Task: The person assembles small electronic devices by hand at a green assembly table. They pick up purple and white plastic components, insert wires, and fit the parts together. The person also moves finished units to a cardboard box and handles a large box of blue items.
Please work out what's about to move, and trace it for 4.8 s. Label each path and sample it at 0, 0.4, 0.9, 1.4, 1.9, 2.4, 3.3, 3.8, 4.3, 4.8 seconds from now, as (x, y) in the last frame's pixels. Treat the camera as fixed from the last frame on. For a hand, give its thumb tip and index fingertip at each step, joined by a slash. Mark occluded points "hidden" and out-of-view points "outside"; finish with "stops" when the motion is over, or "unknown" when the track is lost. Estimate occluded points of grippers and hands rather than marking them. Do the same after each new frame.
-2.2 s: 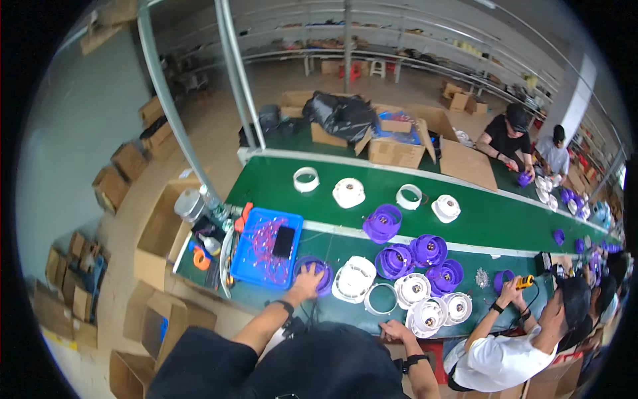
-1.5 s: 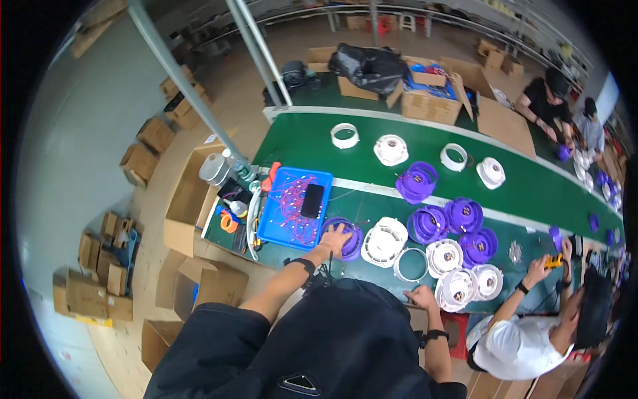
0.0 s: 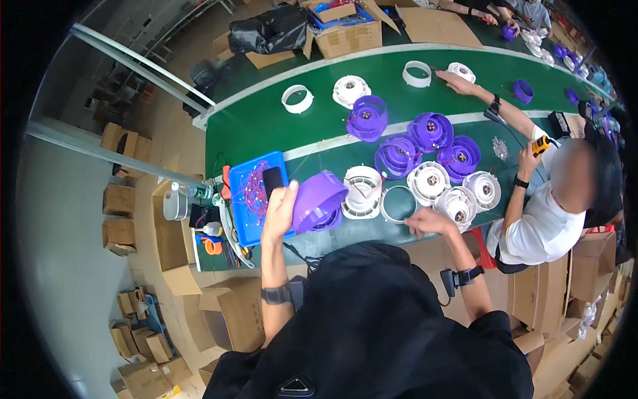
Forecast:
purple plastic ring with wire: (319, 200) (357, 223) (357, 227) (380, 219) (376, 212) (380, 182) (349, 171) (340, 169) (364, 173) (353, 192)
left hand: (295, 184)/(298, 208) (361, 202)/(337, 221) (348, 193)/(358, 178) (362, 196)/(376, 193) (352, 185)/(369, 188) (338, 172)/(357, 165) (314, 155)/(339, 147) (306, 153)/(328, 145) (287, 230)/(294, 230) (323, 264)/(328, 263)
right hand: (406, 222)/(414, 234) (373, 211)/(373, 217) (377, 240)/(383, 232) (391, 232)/(393, 231) (384, 215)/(387, 224) (388, 163)/(398, 187) (344, 161)/(354, 172) (339, 159)/(350, 169) (370, 176)/(377, 183) (360, 188)/(366, 197)

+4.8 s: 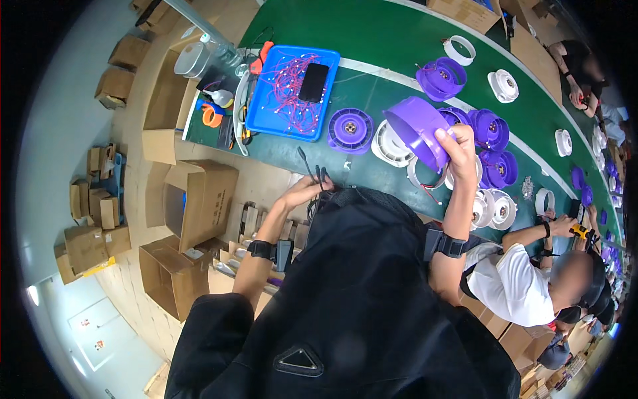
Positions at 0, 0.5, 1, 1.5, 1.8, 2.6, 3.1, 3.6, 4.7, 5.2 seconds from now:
purple plastic ring with wire: (419, 133) (425, 135) (429, 135) (426, 131) (411, 131) (378, 118) (363, 93) (398, 36) stops
purple round base: (350, 131) (350, 131) (350, 131) (350, 131) (350, 131) (350, 131) (350, 131) (350, 131) (356, 31) (444, 46)
left hand: (329, 186)/(331, 188) (308, 192)/(310, 198) (315, 206)/(314, 187) (317, 292)/(311, 289) (329, 279)/(328, 276) (368, 102)/(379, 74) (368, 88)/(361, 80) (363, 92)/(367, 88) (343, 37)/(340, 34) (429, 44)/(427, 43)
right hand: (435, 133)/(431, 146) (439, 134)/(436, 149) (430, 129)/(431, 146) (428, 121)/(429, 147) (414, 124)/(415, 142) (389, 131)/(383, 114) (422, 115)/(421, 113) (432, 141)/(426, 140) (408, 154)/(412, 147) (406, 157)/(412, 149)

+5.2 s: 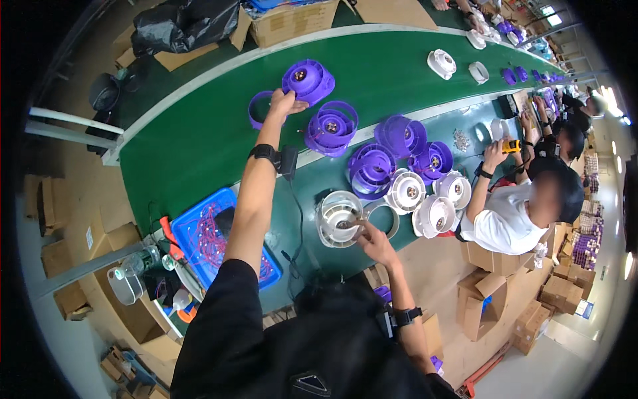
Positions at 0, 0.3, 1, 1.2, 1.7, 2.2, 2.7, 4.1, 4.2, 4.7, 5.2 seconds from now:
purple round base: (308, 83) (286, 98) (335, 109) stops
white plastic ring with wire: (339, 213) (341, 214) (340, 210) (333, 211) (316, 209) (336, 207) (306, 193) (313, 203) (307, 205) stops
left hand: (294, 93)/(290, 91) (280, 106)/(265, 102) (339, 219)/(342, 202) (349, 213)/(350, 199) (324, 226)/(313, 213) (304, 231)/(289, 218) (282, 273)/(278, 246) (293, 228)/(301, 222) (287, 225)/(298, 221) (291, 231)/(292, 241) (296, 227)/(293, 239)
right hand: (358, 237)/(356, 223) (356, 235)/(351, 222) (362, 225)/(362, 230) (366, 223)/(367, 234) (386, 226)/(381, 236) (391, 229)/(380, 239) (343, 271)/(337, 271) (320, 245)/(313, 239) (319, 248)/(313, 244) (330, 248)/(324, 240) (333, 250)/(330, 243)

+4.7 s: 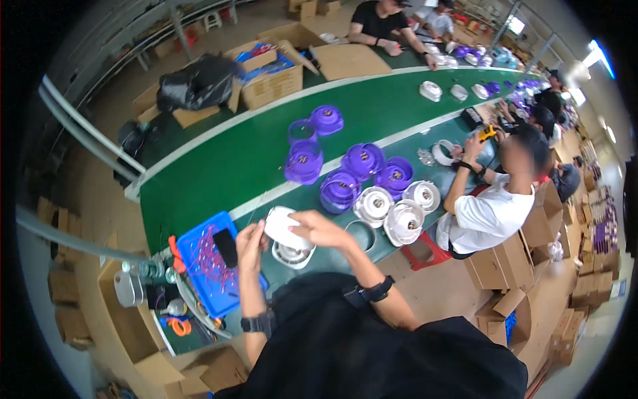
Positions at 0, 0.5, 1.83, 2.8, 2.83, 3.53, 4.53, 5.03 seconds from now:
white plastic ring with wire: (287, 228) (297, 231) (300, 240) (211, 184) (212, 184) (216, 175) (232, 162) (232, 162)
white round base: (293, 250) (293, 250) (293, 250) (293, 250) (293, 250) (258, 173) (281, 149) (281, 149)
purple plastic ring with wire: (304, 158) (304, 158) (304, 158) (304, 158) (304, 158) (304, 158) (304, 167) (290, 198)
purple round base: (303, 166) (303, 166) (303, 166) (303, 166) (303, 166) (303, 166) (301, 171) (290, 206)
left hand: (263, 222)/(265, 233) (268, 223)/(268, 234) (282, 234)/(274, 223) (226, 201)/(215, 182) (226, 203)/(214, 183) (233, 212)/(225, 193) (265, 182)/(261, 166) (261, 224)/(263, 216)
right hand: (290, 228)/(287, 226) (293, 230)/(294, 230) (298, 226)/(305, 230) (314, 245)/(313, 229) (313, 245)/(312, 228) (266, 178)/(273, 176) (305, 188)/(301, 175) (300, 219)/(296, 208)

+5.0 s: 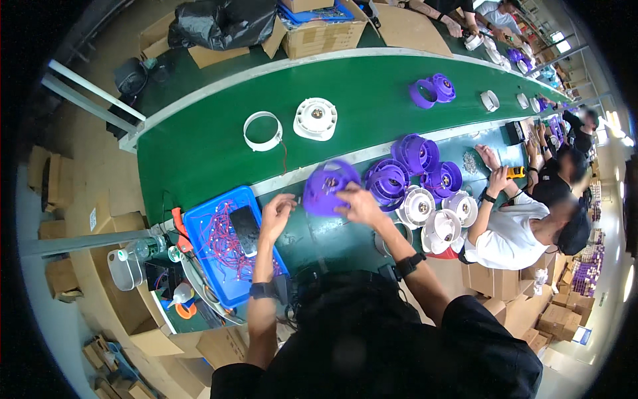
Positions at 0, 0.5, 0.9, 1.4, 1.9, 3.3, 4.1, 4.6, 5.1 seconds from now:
purple plastic ring with wire: (332, 185) (335, 218) (350, 233) (345, 241) (354, 257) (367, 259) (364, 261) (373, 261) (368, 266)
purple round base: (329, 193) (328, 243) stops
left hand: (289, 206)/(293, 197) (302, 223)/(306, 220) (329, 222)/(338, 216) (321, 224)/(325, 218) (303, 216)/(320, 217) (358, 240)/(355, 227) (340, 235)/(339, 210) (370, 259)/(356, 225) (330, 225)/(329, 208)
right hand: (340, 212)/(336, 198) (340, 232)/(335, 231) (361, 231)/(343, 235) (342, 250)/(326, 244) (358, 258)/(354, 266) (352, 264)/(345, 250) (364, 247)/(360, 249) (367, 233)/(360, 234) (368, 249)/(357, 248)

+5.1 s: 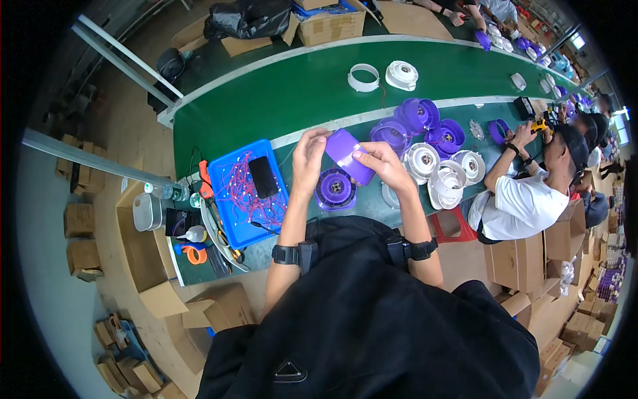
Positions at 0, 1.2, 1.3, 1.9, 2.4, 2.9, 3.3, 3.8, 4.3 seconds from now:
purple plastic ring with wire: (350, 157) (338, 157) (318, 137) (276, 94) (279, 86) (305, 87) stops
purple round base: (335, 190) (335, 190) (335, 190) (327, 177) (325, 82) stops
white plastic ring with red wire: (396, 195) (396, 195) (396, 195) (396, 195) (396, 195) (396, 195) (402, 192) (379, 197) (380, 197)
left hand: (324, 139)/(326, 130) (310, 167)/(317, 156) (304, 160)/(306, 154) (268, 126)/(271, 123) (275, 134)/(274, 123) (297, 180)/(303, 176) (305, 189)/(306, 188) stops
right hand: (355, 153)/(348, 159) (357, 138)/(350, 144) (354, 143)/(349, 142) (346, 188)/(340, 171) (329, 141)/(326, 140) (358, 183)/(352, 183) (404, 199)/(399, 192) (380, 203)/(376, 192) (393, 192)/(396, 181)

